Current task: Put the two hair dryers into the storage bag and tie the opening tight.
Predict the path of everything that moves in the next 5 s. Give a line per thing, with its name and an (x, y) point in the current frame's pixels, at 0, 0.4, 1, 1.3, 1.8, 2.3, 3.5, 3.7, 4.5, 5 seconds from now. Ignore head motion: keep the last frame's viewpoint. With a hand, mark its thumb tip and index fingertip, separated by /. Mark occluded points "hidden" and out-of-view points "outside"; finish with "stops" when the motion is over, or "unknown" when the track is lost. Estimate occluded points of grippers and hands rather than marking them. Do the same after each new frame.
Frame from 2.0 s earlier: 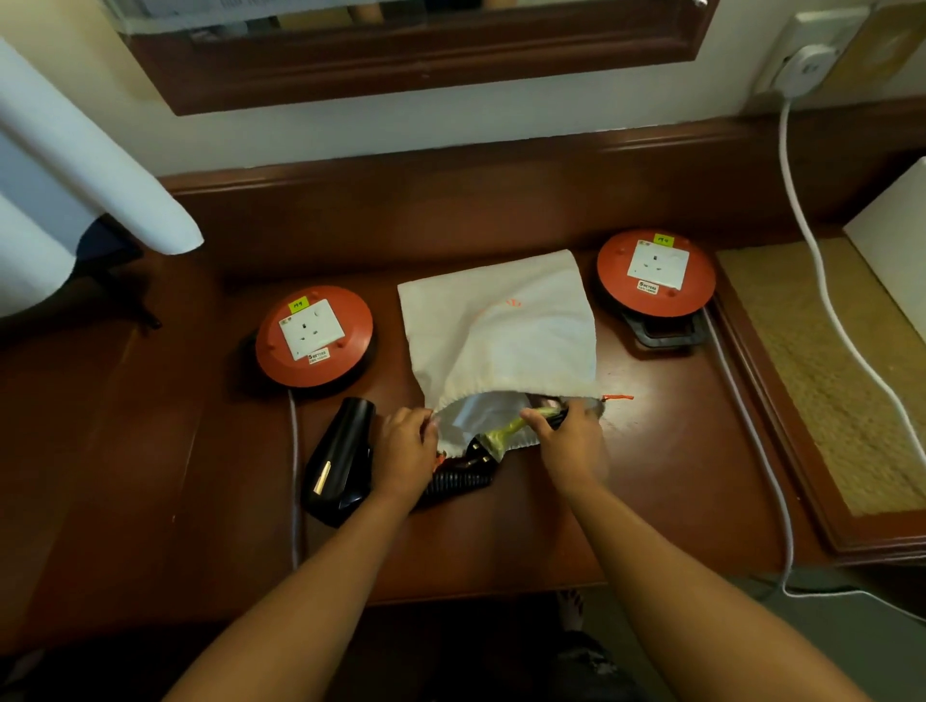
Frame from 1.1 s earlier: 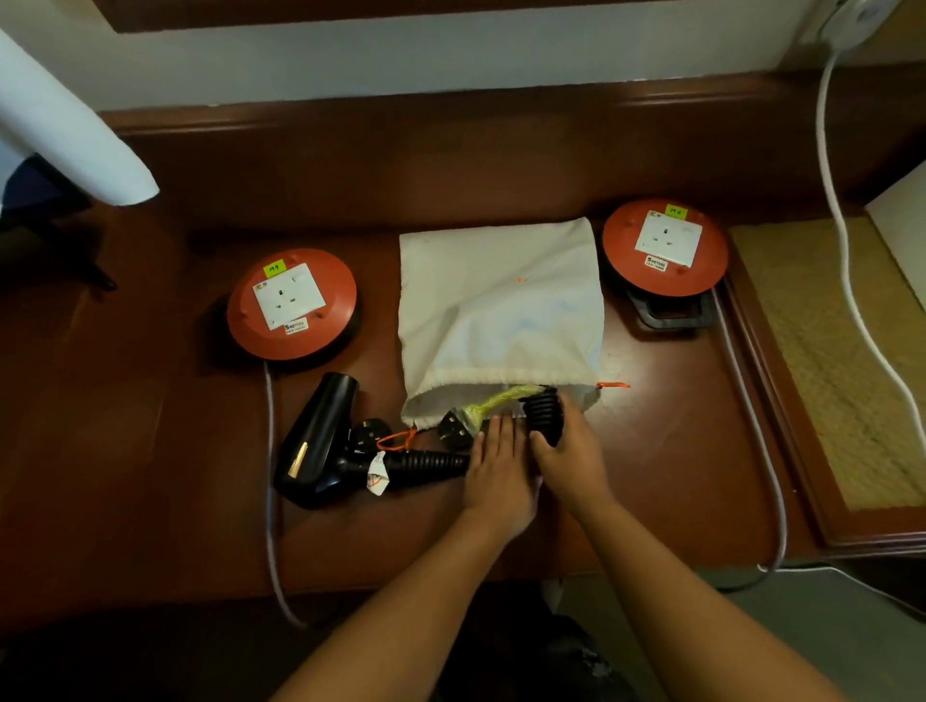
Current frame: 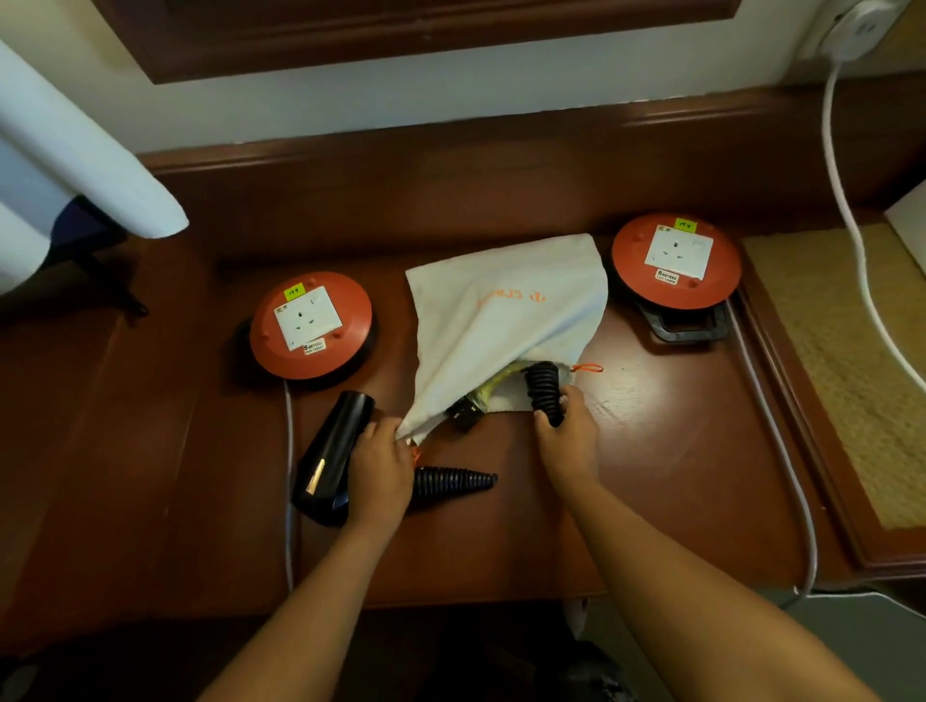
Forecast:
white drawstring storage bag: (501, 318) (496, 317) (499, 318) (506, 324) (513, 330) (510, 337) (496, 334) (496, 333) (503, 342) (502, 339)
black hair dryer with yellow-wrapped cord: (544, 388) (536, 392) (546, 394) (562, 402) (583, 405) (589, 393) (564, 388) (575, 390) hidden hidden
left hand: (398, 438)/(401, 429) (397, 407)/(390, 422) (528, 468)/(523, 423) (541, 469)/(530, 422) (439, 413)/(419, 373) (415, 432)/(423, 408) (424, 373)/(419, 379) (485, 448)/(464, 399) (365, 433)/(372, 436) (317, 479)/(306, 469)
right hand: (540, 413)/(553, 391) (534, 412)/(549, 398) (539, 400)/(568, 352) (551, 396)/(563, 395) (565, 400)/(583, 402) (578, 387)/(591, 393) (556, 384)/(565, 388) (582, 383)/(582, 389) (604, 435)/(605, 419) (396, 508)/(419, 470)

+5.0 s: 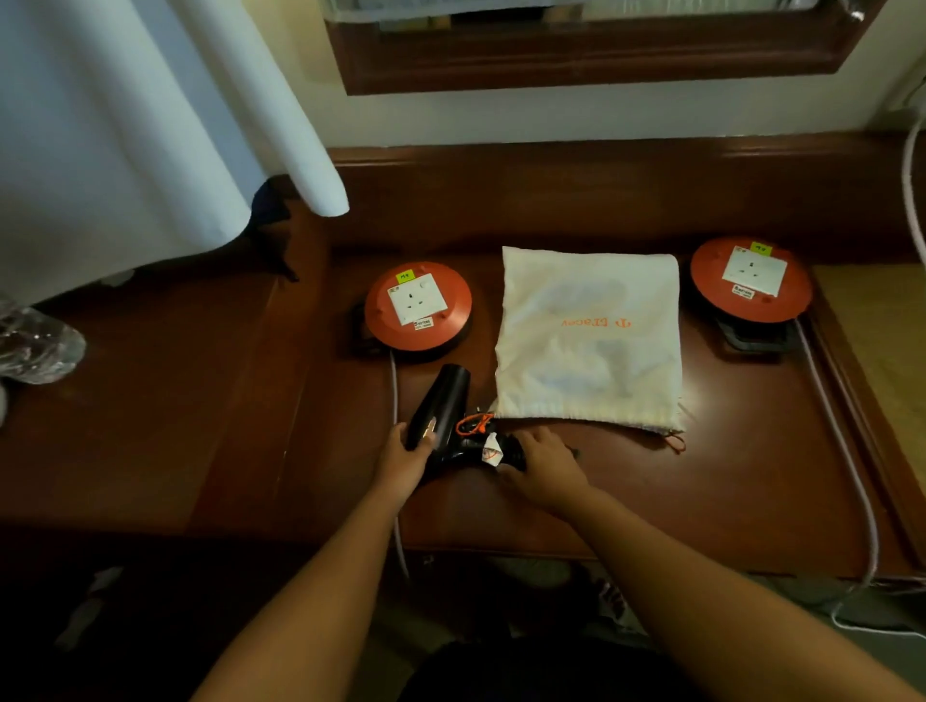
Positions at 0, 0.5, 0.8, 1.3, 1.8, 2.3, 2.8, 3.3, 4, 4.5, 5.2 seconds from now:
white drawstring storage bag: (590, 337) (590, 337) (590, 337) (590, 337) (590, 337) (590, 337) (590, 337) (586, 329) (590, 321) (596, 311) (586, 309)
black hair dryer with white tag: (446, 426) (430, 421) (426, 421) (425, 424) (425, 408) (517, 372) (615, 369) (651, 367) (623, 407) (568, 397) (586, 370)
left hand: (431, 431)/(417, 425) (425, 433)/(415, 425) (420, 434)/(410, 424) (416, 439)/(409, 427) (410, 419)/(401, 408) (488, 383)/(482, 368) (585, 367)/(553, 357) (548, 398)/(540, 368) (534, 352)/(536, 365) (535, 325)/(540, 327) (542, 375)/(545, 363)
right hand: (499, 463)/(515, 436) (457, 463)/(482, 408) (454, 465)/(472, 405) (451, 470)/(476, 415) (446, 461)/(467, 384) (557, 447)/(554, 362) (637, 442)/(667, 366) (675, 425)/(708, 360) (665, 473)/(682, 394) (614, 448)/(617, 378) (571, 372)/(587, 350)

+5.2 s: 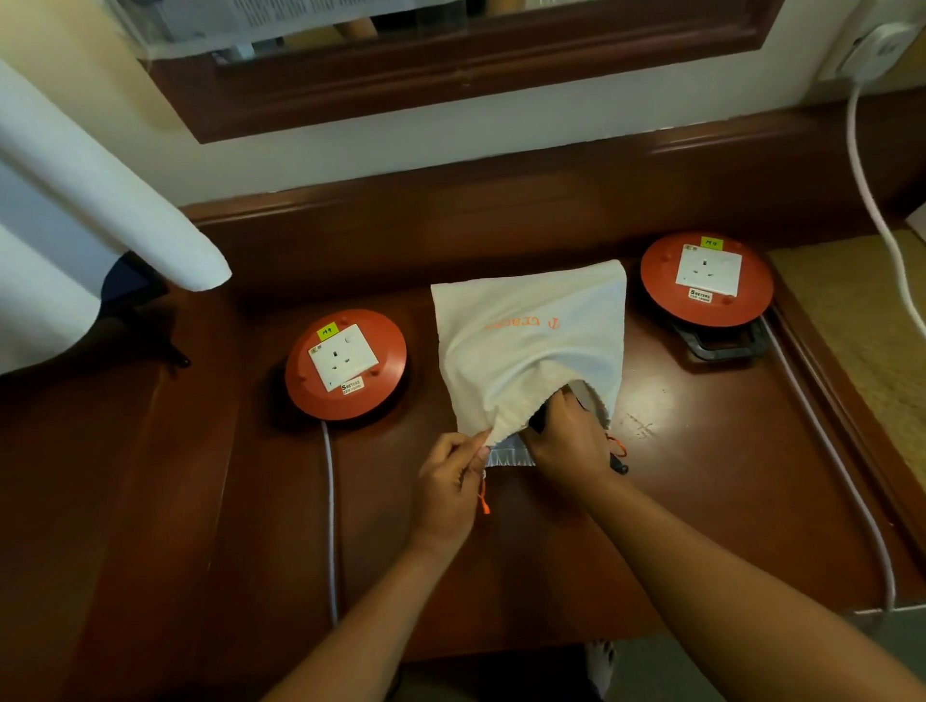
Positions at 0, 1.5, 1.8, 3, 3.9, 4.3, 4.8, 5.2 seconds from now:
white drawstring storage bag: (530, 347) (502, 344) (498, 340) (490, 342) (507, 375) (504, 373) (504, 376) (497, 372)
black hair dryer with white tag: (541, 418) (482, 406) (488, 409) (455, 418) (456, 458) (457, 479) (458, 480) (474, 479)
left hand: (485, 444)/(489, 424) (439, 443)/(435, 415) (442, 460)/(427, 438) (414, 482)/(428, 485) (442, 493)/(436, 497) (431, 490)/(432, 512) (423, 494)/(430, 508) (416, 504)/(416, 515)
right hand: (524, 423)/(539, 394) (483, 417)/(493, 406) (488, 413)/(499, 395) (450, 473)/(466, 442) (494, 489)/(492, 475) (455, 500)/(463, 472) (452, 506)/(452, 474) (479, 485)/(489, 481)

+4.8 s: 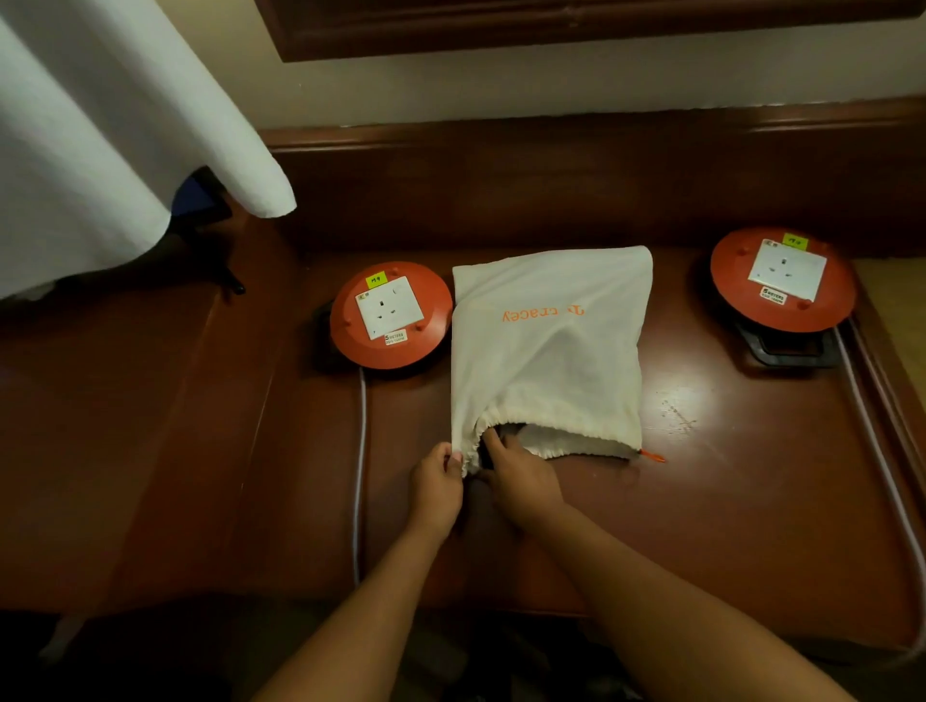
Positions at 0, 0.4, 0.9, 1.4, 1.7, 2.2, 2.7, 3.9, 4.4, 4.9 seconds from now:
white drawstring storage bag: (550, 350) (542, 345) (546, 349) (569, 362) (573, 377) (579, 380) (575, 376) stops
black hair dryer with white tag: (491, 446) (507, 447) (505, 468) (505, 468) (505, 468) hidden hidden hidden hidden hidden
left hand: (454, 453)/(459, 468) (446, 462)/(445, 473) (456, 472)/(447, 471) (449, 465)/(445, 473) (437, 479)/(438, 491) (426, 480)/(431, 480) (360, 482)/(373, 461) (485, 481)/(485, 481) (446, 470)/(451, 482) (403, 470)/(412, 475)
right hand: (481, 469)/(485, 439) (511, 454)/(522, 451) (648, 449)/(651, 422) (723, 483)/(699, 477) (735, 501)/(709, 486) (803, 466)/(783, 462) (827, 483)/(827, 471) (661, 513)/(652, 517) (728, 482)/(706, 490) (766, 504)/(741, 502)

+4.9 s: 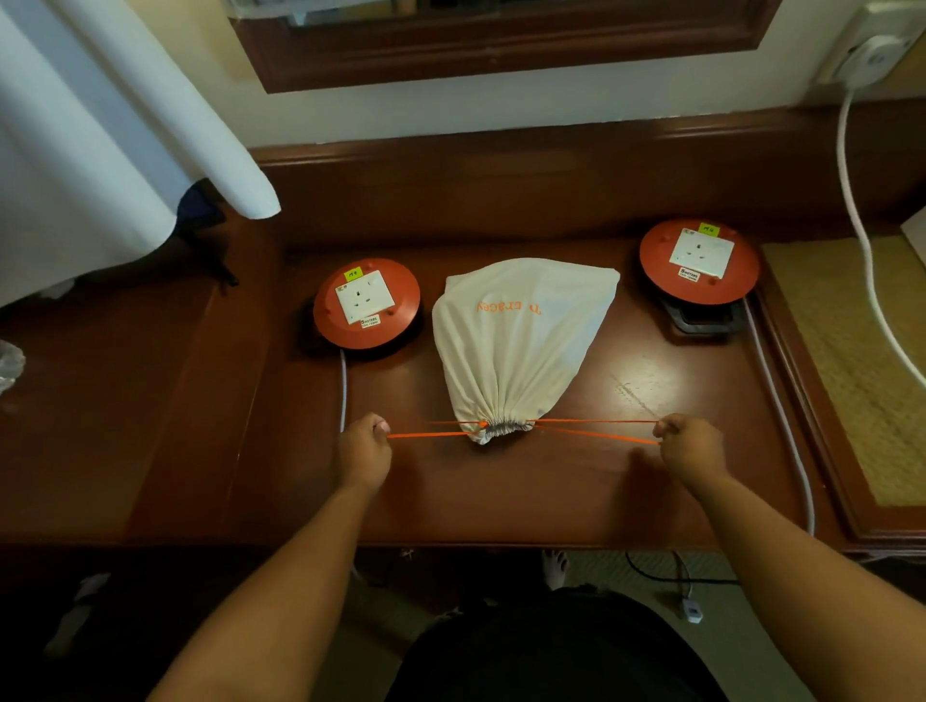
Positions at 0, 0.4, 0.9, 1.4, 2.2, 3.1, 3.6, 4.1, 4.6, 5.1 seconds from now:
left hand: (377, 428)/(385, 433) (427, 438)/(414, 403) (456, 431)/(462, 438) (443, 429)/(443, 434) (432, 437)/(432, 445) (411, 432)/(407, 444) (459, 367)/(467, 368) (491, 239)/(503, 232) (505, 209)/(502, 201) (444, 298)/(425, 299)
right hand: (676, 441)/(657, 441) (589, 424)/(587, 402) (555, 433)/(542, 438) (567, 403)/(577, 422) (559, 437)/(561, 445) (630, 430)/(630, 441) (577, 371)/(581, 385) (540, 223)/(529, 226) (531, 220)/(532, 208) (578, 309)/(603, 307)

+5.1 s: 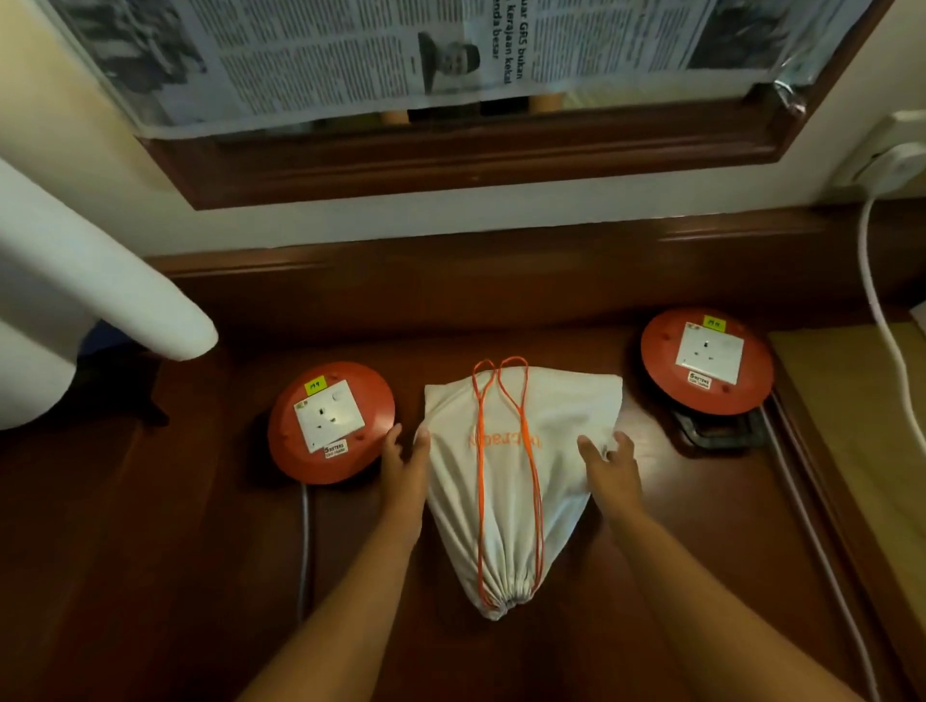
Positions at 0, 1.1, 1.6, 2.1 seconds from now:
white drawstring storage bag: (512, 466) (502, 414) (502, 405) (508, 408)
left hand: (423, 430)/(401, 422) (441, 399)/(426, 388) (442, 391)/(421, 379) (444, 374)/(433, 362)
right hand: (582, 437)/(608, 427) (535, 373)/(574, 357) (536, 367)/(575, 353) (553, 359)/(578, 347)

